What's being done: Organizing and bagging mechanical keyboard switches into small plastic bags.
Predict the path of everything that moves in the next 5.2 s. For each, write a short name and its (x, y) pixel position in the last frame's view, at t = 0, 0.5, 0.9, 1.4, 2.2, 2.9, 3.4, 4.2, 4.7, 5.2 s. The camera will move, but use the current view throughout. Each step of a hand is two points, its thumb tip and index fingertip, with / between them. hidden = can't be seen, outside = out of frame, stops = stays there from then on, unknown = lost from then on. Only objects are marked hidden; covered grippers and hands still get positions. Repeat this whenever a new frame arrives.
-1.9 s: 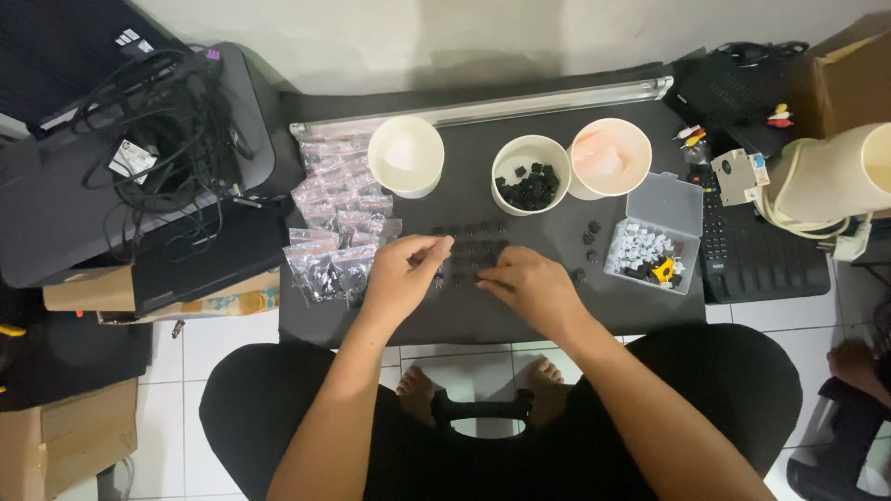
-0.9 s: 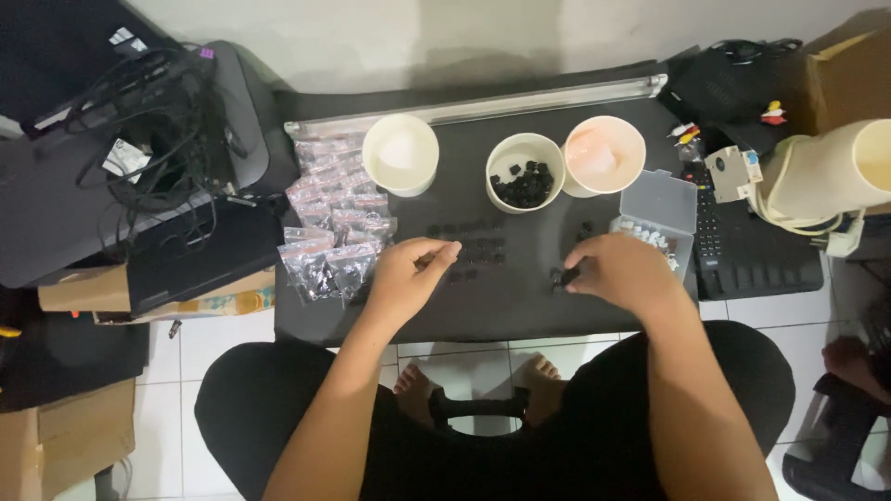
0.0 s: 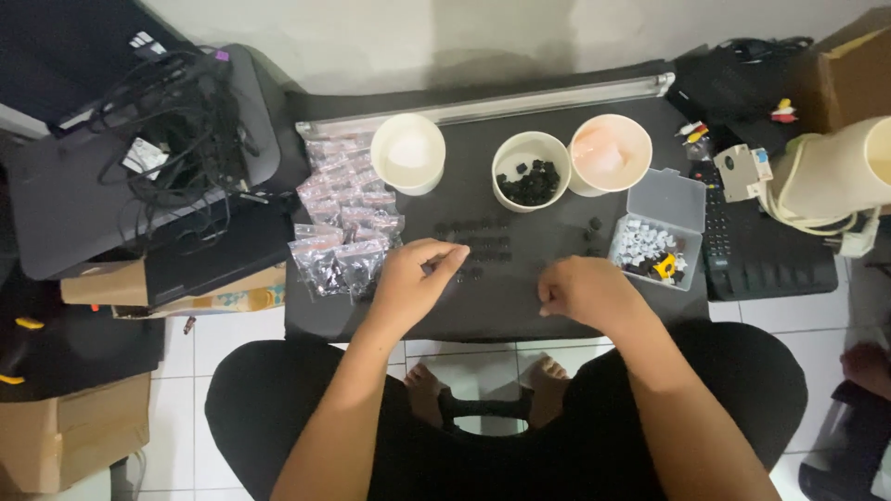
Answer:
black keyboard switch: (547, 294) (551, 295) (537, 287) (510, 285) (512, 272) (492, 273) stops
left hand: (466, 246)/(466, 249) (478, 279)/(474, 268) (478, 280)/(475, 272) (470, 282)/(468, 268) (472, 284)/(471, 269) (471, 284)/(472, 268) (451, 260)/(447, 248) (457, 261)/(453, 250) stops
right hand: (544, 309)/(551, 302) (550, 304)/(559, 293) (534, 294)/(540, 285) (503, 295)/(502, 282) (518, 282)/(515, 269) (500, 277)/(498, 272) (571, 263)/(566, 254) (518, 287)/(521, 274) (520, 282)/(519, 274) (510, 287)/(511, 278)

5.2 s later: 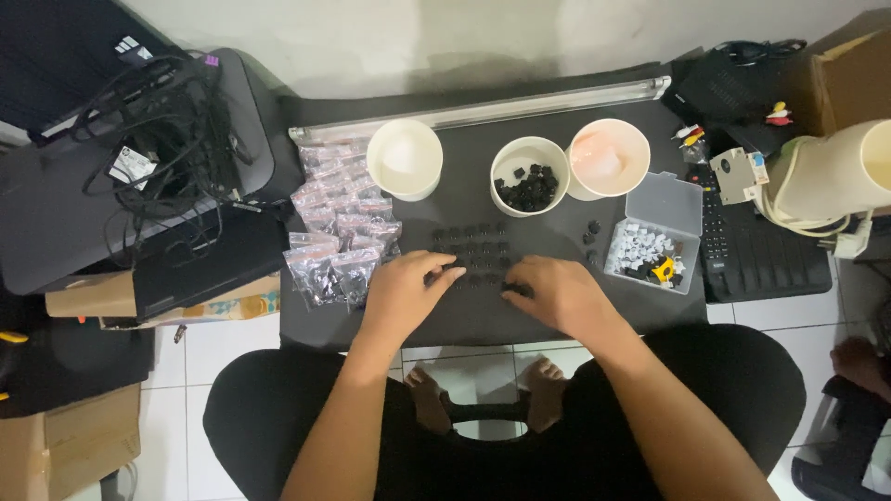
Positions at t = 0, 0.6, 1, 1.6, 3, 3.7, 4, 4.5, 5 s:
left hand: (459, 270)/(456, 259) (459, 272)/(457, 260) (460, 272)/(457, 261) (460, 272)/(457, 261) (464, 273)/(460, 260) (466, 279)/(464, 267) (473, 284)/(471, 275) (455, 310)/(450, 296) (459, 342)/(421, 258)
right hand: (509, 293)/(510, 284) (505, 295)/(512, 287) (509, 289)/(511, 276) (514, 292)/(509, 281) (555, 278)/(554, 261) (548, 272)/(552, 268) (536, 280)/(539, 274) (537, 304)/(542, 263) (535, 318)/(533, 249)

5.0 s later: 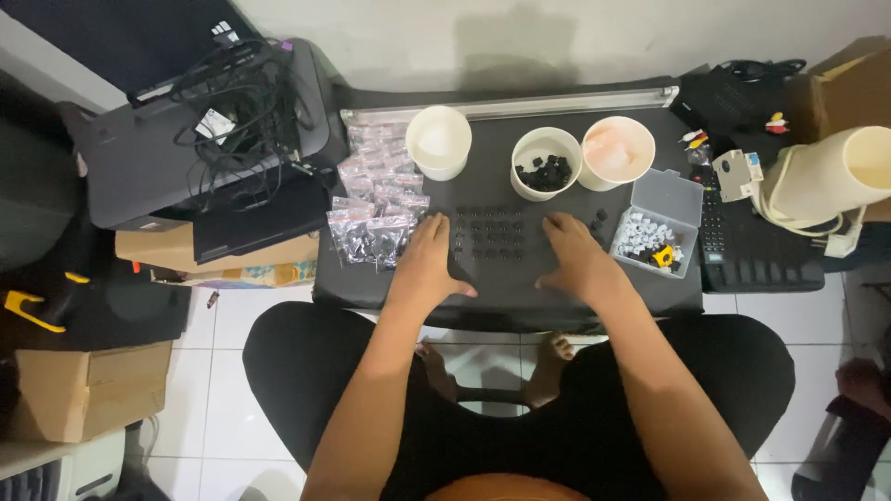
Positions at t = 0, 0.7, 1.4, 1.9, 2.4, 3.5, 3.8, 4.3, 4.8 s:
small clear zip bag: hidden hidden hidden hidden (606, 161) (523, 267) (512, 261) stops
left hand: (474, 296)/(446, 223) (468, 296)/(441, 228) (465, 301)/(436, 227) (465, 278)/(444, 225) (484, 242)/(457, 213) (527, 286)/(522, 217) (522, 273)/(515, 219) (518, 273)/(519, 225) (522, 280)/(513, 231)
right hand: (542, 283)/(545, 224) (541, 287)/(545, 232) (533, 286)/(545, 232) (593, 168)/(603, 155) (604, 162)/(603, 154) (522, 244)/(524, 242) (515, 242)/(520, 242) (529, 266)/(518, 245) (530, 261)/(527, 241)

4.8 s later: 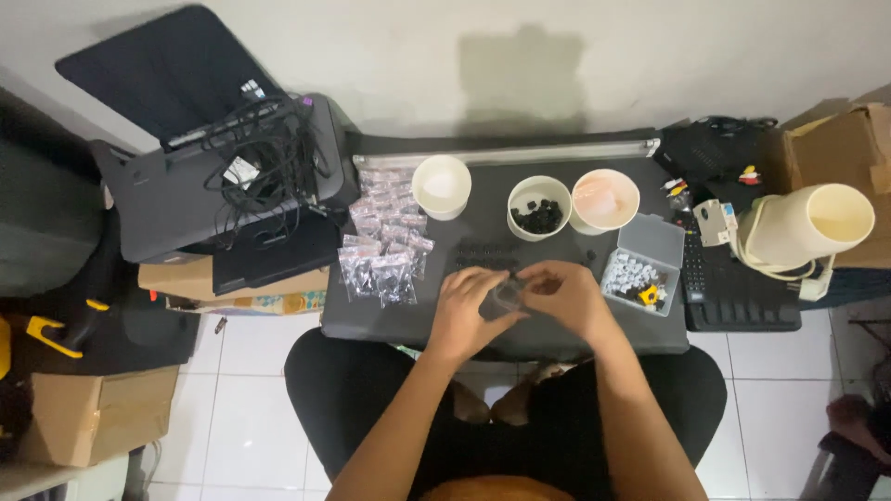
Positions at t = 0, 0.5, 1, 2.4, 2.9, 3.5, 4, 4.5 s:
small clear zip bag: (505, 296) (498, 293) (499, 314) (476, 296) (483, 296) (492, 302) (491, 298) (463, 291)
left hand: (516, 316)/(508, 271) (512, 313)/(496, 269) (506, 307)/(494, 279) (493, 318)/(476, 271) (503, 317)/(483, 271) (503, 323)/(494, 274) (511, 320)/(491, 268) (485, 310)/(457, 270)
right hand: (523, 298)/(521, 279) (514, 296)/(507, 279) (517, 303)/(508, 300) (519, 298)/(524, 289) (506, 293)/(510, 280) (506, 295)/(503, 293) (500, 285)/(500, 288) (509, 294)/(512, 288)

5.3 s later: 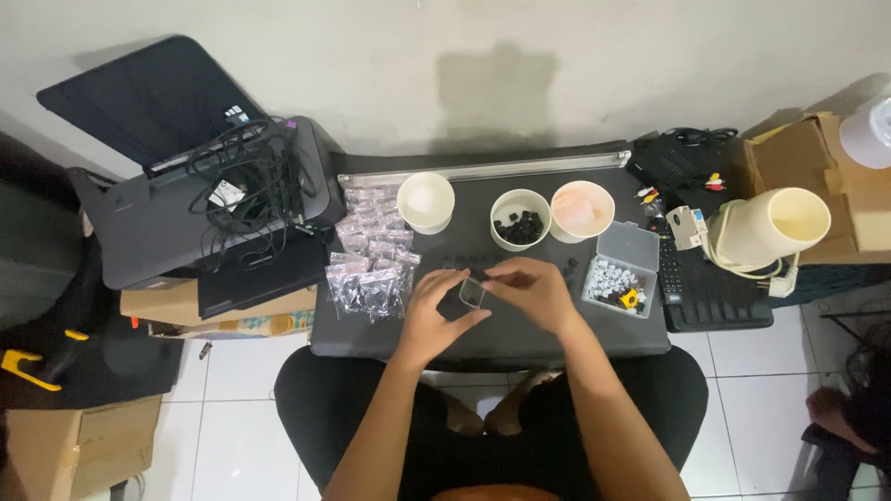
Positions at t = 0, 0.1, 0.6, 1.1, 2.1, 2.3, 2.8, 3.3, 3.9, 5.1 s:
small clear zip bag: (471, 294) (471, 290) (457, 280) (449, 284) (440, 284) (436, 281) (437, 282) (438, 282) (415, 279) (431, 291)
black keyboard switch: hidden hidden hidden hidden hidden (460, 294) (462, 290) (451, 270) hidden hidden
left hand: (485, 313)/(465, 271) (486, 308)/(467, 268) (475, 298)/(452, 257) (465, 300)/(444, 259) (458, 299)/(434, 263) (454, 299)/(430, 262) (454, 299)/(431, 262) (454, 297)/(436, 260) (429, 289)/(413, 258) (442, 309)/(427, 273)
right hand: (485, 288)/(486, 274) (480, 291)/(478, 277) (494, 275)/(492, 269) (478, 305)/(477, 297) (479, 279)/(479, 274) (465, 301)/(466, 292) (466, 297)/(466, 286) (457, 278)/(455, 264) (439, 304)/(445, 295) (493, 258)/(496, 254)

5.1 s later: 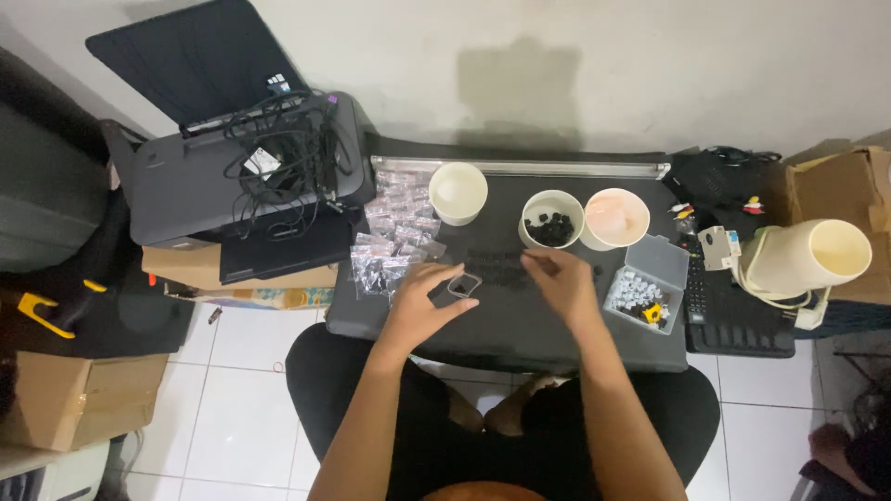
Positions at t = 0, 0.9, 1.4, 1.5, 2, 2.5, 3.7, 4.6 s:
small clear zip bag: (462, 285) (482, 288) (484, 286) (482, 285) (487, 291) (491, 302) (485, 300) (480, 299)
black keyboard switch: (515, 284) (525, 268) (495, 270) (493, 271) hidden hidden hidden hidden
left hand: (472, 305)/(460, 266) (492, 309)/(482, 270) (495, 305)/(486, 265) (493, 305)/(485, 265) (494, 311)/(486, 272) (499, 323)/(494, 283) (492, 319)/(484, 280) (489, 320)/(481, 279)
right hand: (525, 259)/(527, 255) (530, 272)/(531, 267) (502, 280)/(501, 273) (502, 282)/(499, 274) (518, 290)/(518, 283) (519, 286)/(519, 279) (503, 286)/(503, 279) (491, 294)/(492, 281)

